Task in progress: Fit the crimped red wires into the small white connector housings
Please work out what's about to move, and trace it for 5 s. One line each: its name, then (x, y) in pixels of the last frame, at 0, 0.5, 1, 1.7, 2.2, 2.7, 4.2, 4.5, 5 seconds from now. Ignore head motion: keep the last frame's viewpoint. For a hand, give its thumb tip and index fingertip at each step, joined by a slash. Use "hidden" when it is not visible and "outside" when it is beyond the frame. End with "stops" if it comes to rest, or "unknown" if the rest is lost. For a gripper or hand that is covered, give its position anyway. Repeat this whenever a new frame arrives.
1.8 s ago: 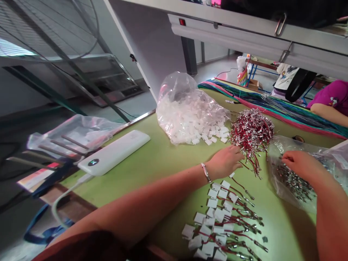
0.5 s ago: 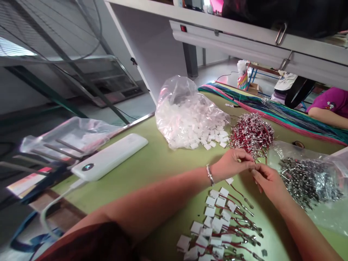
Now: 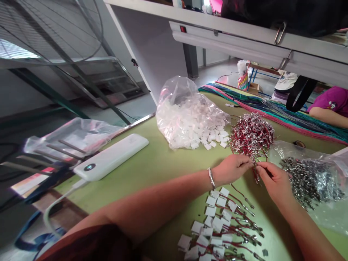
white connector housing: hidden hidden hidden hidden (246, 160) (250, 167) (236, 183) (235, 181) (234, 178)
crimped red wire: (251, 164) (254, 172) (257, 169) (254, 166) (256, 166) (256, 170) (245, 199) (242, 197) (242, 197)
left hand: (251, 164)/(251, 171) (246, 172)/(248, 175) (249, 165)/(251, 167) (225, 147)/(224, 147) (247, 159)/(253, 158) (253, 167)/(251, 167) (238, 194)/(237, 195) (232, 228)/(221, 219) (211, 147)/(215, 144)
right hand: (258, 167)/(254, 166) (255, 175)/(257, 184) (264, 172)/(263, 178) (259, 169)/(258, 173) (260, 169)/(258, 177) (258, 171)/(258, 179) (259, 165)/(259, 172) (254, 169)/(257, 174) (254, 168)/(254, 171)

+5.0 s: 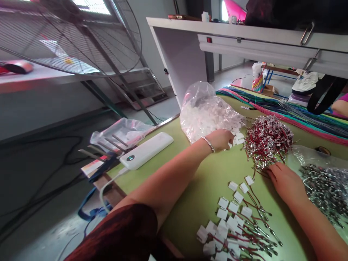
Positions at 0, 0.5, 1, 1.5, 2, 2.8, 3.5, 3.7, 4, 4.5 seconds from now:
white connector housing: hidden hidden (260, 161) (258, 158) (261, 163) (266, 172) (268, 168) (268, 172) (264, 172) (250, 180)
crimped red wire: hidden (263, 171) (268, 169) (267, 171) (267, 171) (270, 172) (272, 170) (271, 172) (269, 172) (257, 198)
left hand: (227, 147)/(231, 144) (235, 148)/(237, 146) (262, 162)/(265, 161) (262, 155)/(265, 154) (264, 160)/(267, 159) (272, 174)/(268, 172) (271, 168)/(269, 166) (270, 171)/(269, 170) (266, 176)/(281, 172) (266, 162)/(261, 172)
right hand: (270, 171)/(269, 175) (268, 175)/(265, 175) (274, 172)/(273, 176) (272, 173)/(270, 177) (270, 176)/(267, 175) (270, 176)/(270, 181) (272, 171)/(270, 180) (271, 173)/(271, 184) (270, 173)/(268, 182) (298, 183)/(302, 188)

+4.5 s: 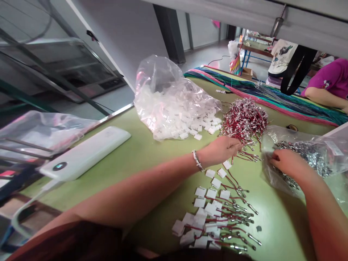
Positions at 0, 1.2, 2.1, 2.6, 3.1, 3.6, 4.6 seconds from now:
crimped red wire: (237, 151) (243, 151) (244, 154) (239, 179) hidden hidden hidden
crimped red wire: hidden hidden hidden hidden hidden (238, 133) (246, 149)
left hand: (241, 146)/(238, 156) (244, 147)/(240, 158) (242, 154)/(240, 158) (235, 156)/(237, 162) (238, 148)/(237, 152) (239, 131)/(239, 134) (244, 150)/(244, 159)
right hand: (272, 160)/(275, 163) (250, 156)/(246, 155) (249, 158)/(244, 160) (243, 180)/(248, 191) (277, 155)/(278, 158) (274, 149)/(275, 152) (252, 153)/(249, 152)

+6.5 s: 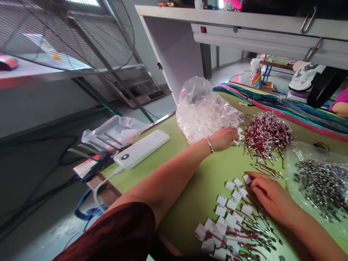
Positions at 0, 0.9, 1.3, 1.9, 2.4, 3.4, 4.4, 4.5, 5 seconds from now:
white connector housing: hidden (262, 163) (262, 163) (264, 166) (258, 175) (239, 200) stops
crimped red wire: hidden (272, 166) (271, 166) (271, 167) (264, 175) (258, 207) stops
crimped red wire: hidden hidden hidden hidden hidden (264, 161) (266, 167) (265, 168) (262, 195)
pile of wired white connectors: (232, 223) (235, 232) stops
left hand: (239, 143)/(238, 143) (265, 162)/(264, 160) (266, 162)/(263, 161) (268, 166)/(265, 164) (263, 181)/(261, 176) (264, 163)/(266, 166) (267, 169)/(265, 175) (266, 170)/(264, 175) (270, 193)/(255, 193)
right hand: (256, 187)/(252, 194) (279, 171)/(276, 173) (277, 170)/(274, 172) (278, 171)/(276, 175) (267, 178)/(265, 182) (289, 165)/(286, 168) (273, 171)/(272, 175) (273, 173)/(273, 180) (284, 169)/(283, 172)

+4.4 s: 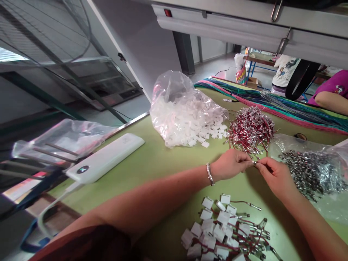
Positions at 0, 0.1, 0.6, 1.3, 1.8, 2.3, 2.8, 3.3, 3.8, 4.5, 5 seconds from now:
crimped red wire: (250, 162) (250, 163) (248, 190) (237, 197) stops
crimped red wire: hidden hidden hidden (251, 165) (252, 163) (251, 162) (253, 155) hidden hidden hidden hidden
crimped red wire: hidden hidden hidden hidden hidden hidden hidden hidden (247, 156) (248, 163) (251, 164)
left hand: (251, 164)/(250, 170) (251, 165)/(249, 170) (255, 187)/(241, 189) (244, 167)/(248, 168) (252, 165)/(249, 167) (253, 166)/(248, 176) (248, 141)/(253, 146) (246, 141)/(247, 150) (250, 154)/(248, 163) (247, 162)/(245, 168) (247, 164)/(246, 167)
right hand: (257, 165)/(256, 170) (257, 168)/(258, 174) (268, 161)/(268, 164) (255, 163)/(254, 171) (258, 161)/(257, 164) (255, 164)/(251, 162) (262, 158)/(262, 158) (287, 155)/(284, 154) (282, 161)/(281, 164) (257, 168)/(251, 170) (275, 155)/(271, 154)

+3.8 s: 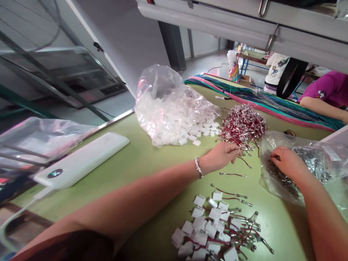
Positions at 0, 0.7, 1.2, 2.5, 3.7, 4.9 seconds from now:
crimped red wire: (239, 153) (240, 160) (243, 161) hidden hidden hidden
crimped red wire: hidden hidden hidden (243, 156) (245, 164) (230, 187)
left hand: (242, 151)/(240, 160) (239, 159)/(237, 165) (239, 161)/(238, 164) (240, 158)/(239, 167) (241, 175)/(240, 171) (243, 157)/(242, 164)
right hand: (273, 157)/(272, 160) (249, 164)/(243, 167) (267, 151)/(262, 151) (248, 161)/(244, 161) (276, 147)/(275, 149) (251, 160)/(248, 160)

